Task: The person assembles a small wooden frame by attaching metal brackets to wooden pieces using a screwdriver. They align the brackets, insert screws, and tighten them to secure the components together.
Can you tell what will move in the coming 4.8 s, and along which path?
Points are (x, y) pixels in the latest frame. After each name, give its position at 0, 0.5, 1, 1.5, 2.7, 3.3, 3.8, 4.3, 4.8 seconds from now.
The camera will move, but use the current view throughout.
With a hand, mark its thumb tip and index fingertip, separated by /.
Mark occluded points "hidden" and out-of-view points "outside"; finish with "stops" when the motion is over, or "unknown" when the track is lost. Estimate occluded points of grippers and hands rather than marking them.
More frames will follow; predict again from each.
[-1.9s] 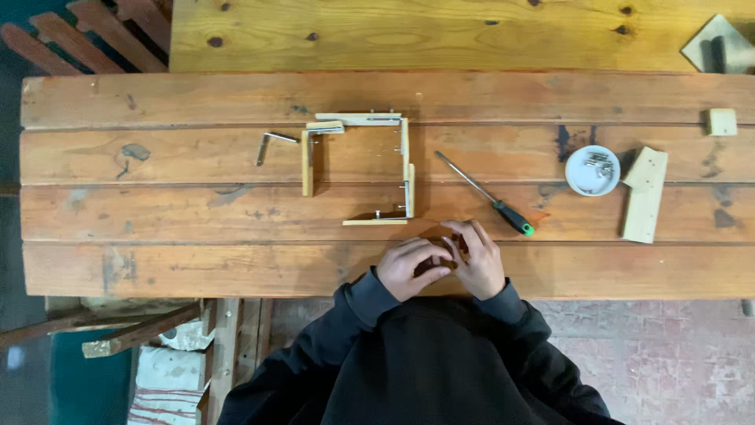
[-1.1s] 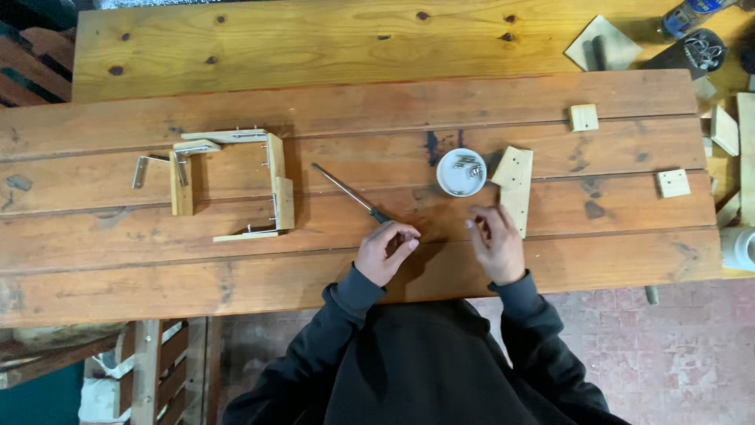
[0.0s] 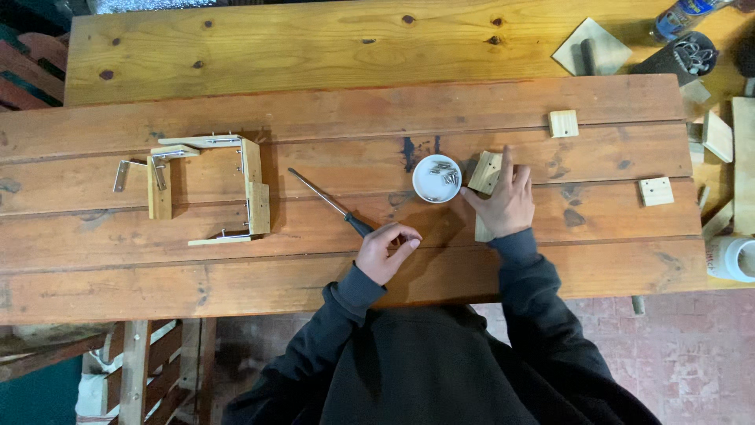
small wooden block with holes: (486, 172) (438, 209) (337, 255) (316, 259) (314, 261) (320, 261) stops
metal L-bracket: (126, 165) (126, 165) (126, 165) (126, 165) (126, 165) (125, 168) (110, 209) (275, 264) (298, 261)
left hand: (418, 240)/(418, 239) (396, 241)/(393, 218) (328, 271)/(315, 232) (296, 273)/(282, 247) (203, 265)/(205, 261) (117, 188)/(107, 191) (86, 216)/(80, 223) (259, 260)/(248, 266) (288, 265)/(281, 250)
right hand: (464, 192)/(510, 149) (444, 232)/(427, 188) (340, 274)/(304, 234) (306, 276)/(301, 247) (275, 269)/(269, 251) (254, 253)/(245, 243) (245, 252)/(233, 242) (294, 268)/(287, 255) (310, 264)/(307, 254)

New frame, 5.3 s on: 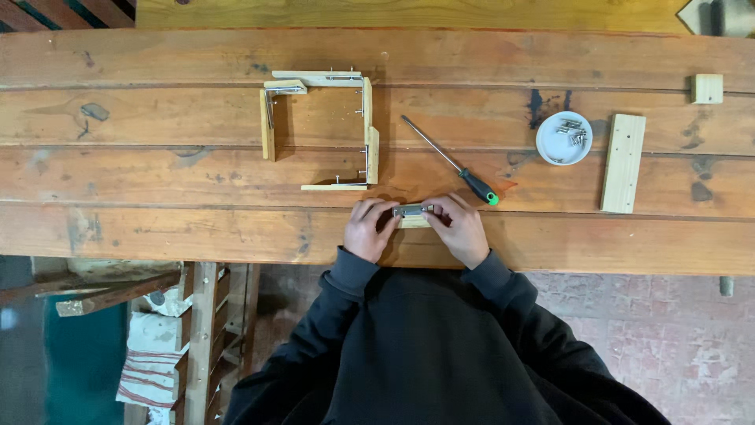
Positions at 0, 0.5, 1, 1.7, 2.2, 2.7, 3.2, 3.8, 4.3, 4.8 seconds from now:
left hand: (397, 215)/(395, 204) (396, 216)/(397, 204) (399, 216)/(401, 204) (401, 214)/(403, 203) (401, 215)/(402, 202) (401, 216)/(401, 203) (401, 213)/(401, 201) (419, 222)/(408, 192) (499, 212)/(503, 207) (522, 188)/(526, 184)
right hand: (427, 212)/(424, 204) (428, 213)/(426, 202) (430, 213)/(429, 205) (431, 213)/(429, 204) (429, 212)/(428, 203) (428, 210)/(428, 202) (430, 212)/(430, 203) (461, 208)/(458, 202) (559, 159)/(563, 157) (562, 139)/(566, 133)

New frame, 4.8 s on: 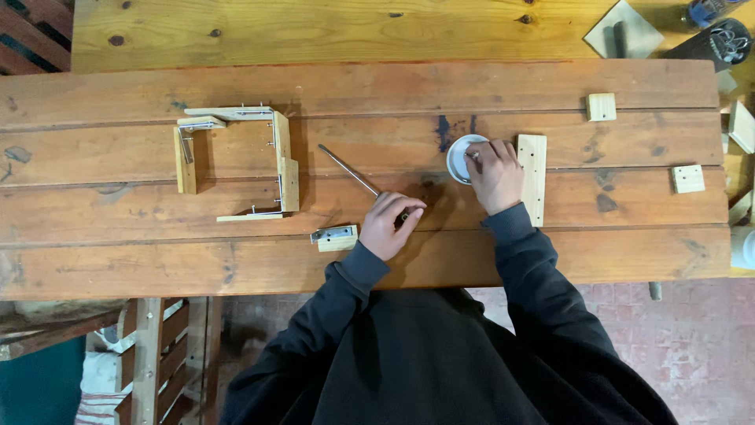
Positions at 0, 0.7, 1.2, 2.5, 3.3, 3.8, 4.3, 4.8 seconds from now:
screwdriver with black and green handle: (373, 190) (373, 190) (373, 190) (373, 190) (380, 198) (332, 220) (322, 218) (313, 222)
small metal screw: hidden (418, 208) (332, 235) (319, 238) (326, 234) stops
left hand: (419, 208)/(423, 205) (413, 230)/(411, 225) (346, 265)/(341, 267) (329, 247)/(322, 221) (327, 239)/(324, 231) stops
right hand: (469, 158)/(470, 153) (420, 211)/(419, 201) (334, 238)/(334, 231) (325, 236)/(327, 230) (392, 202)/(379, 179) (364, 211)/(328, 207) (343, 210)/(323, 212) (329, 212)/(316, 214)

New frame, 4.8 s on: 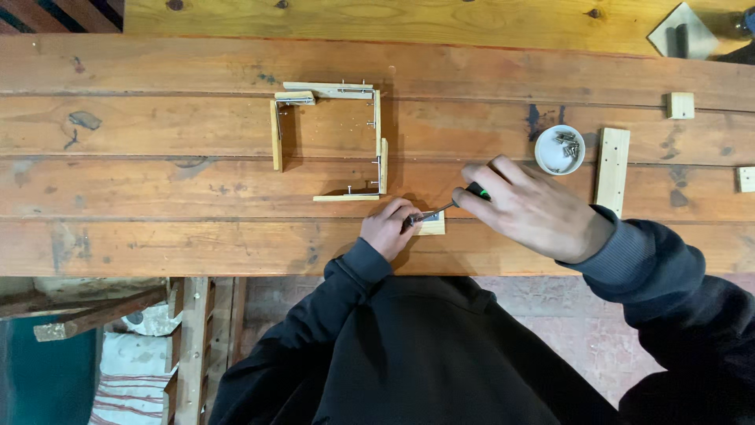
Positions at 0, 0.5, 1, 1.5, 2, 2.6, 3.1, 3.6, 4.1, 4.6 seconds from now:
screwdriver with black and green handle: (453, 203) (454, 204) (453, 208) (443, 210) hidden hidden hidden (437, 215) (439, 215) (433, 215)
right hand: (484, 193)/(473, 195) (484, 193)/(469, 193) (477, 199)/(461, 202) (468, 211)/(454, 205) (451, 225)/(436, 222) (443, 230)/(431, 219) (434, 239)/(412, 223) (461, 242)/(448, 223) (465, 239)/(439, 221) (440, 237)/(454, 219)

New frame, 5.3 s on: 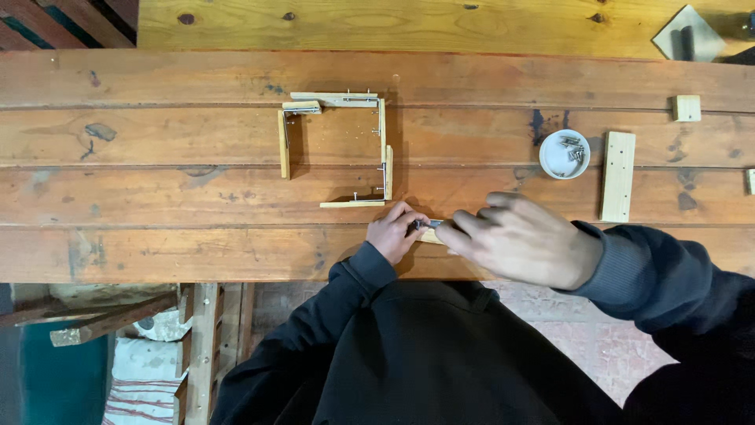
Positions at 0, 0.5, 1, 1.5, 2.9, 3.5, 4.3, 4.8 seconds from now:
screwdriver with black and green handle: (446, 223) (453, 224) (451, 226) (455, 224) (450, 231) (456, 225) (494, 171) (469, 185)
right hand: (462, 239)/(459, 236) (487, 249)/(455, 230) (470, 236)/(457, 237) (482, 232)/(463, 227) (466, 241)/(456, 245) (479, 236)/(459, 232) (510, 197)/(519, 178) (471, 212)/(488, 198)

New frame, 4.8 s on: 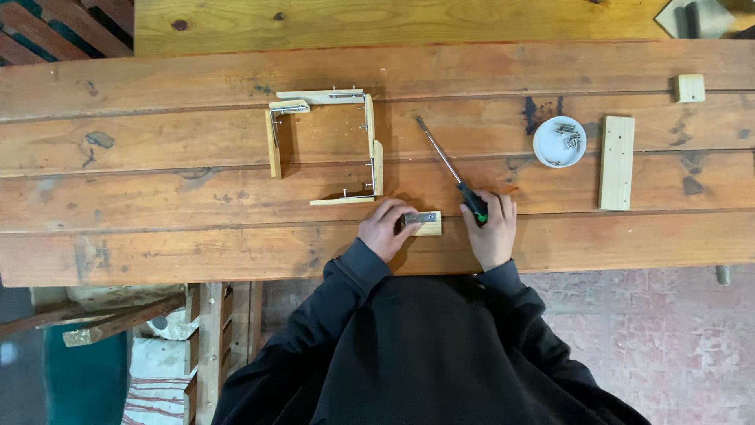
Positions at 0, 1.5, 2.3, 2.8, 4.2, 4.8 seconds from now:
screwdriver with black and green handle: (458, 179) (456, 176) (456, 176) (456, 176) (510, 189) (476, 203)
small metal screw: hidden (560, 159) (463, 218) (430, 218) (422, 218) (424, 216)
left hand: (419, 223)/(415, 212) (524, 191)/(526, 190) (461, 231)/(456, 222) (407, 238)/(391, 221) (422, 228)/(415, 214) (421, 219)/(420, 216)
right hand: (462, 206)/(478, 191) (556, 163)/(561, 159) (470, 219)/(468, 213) (436, 218)/(435, 214) (537, 197)/(535, 175) (542, 195)/(492, 187)

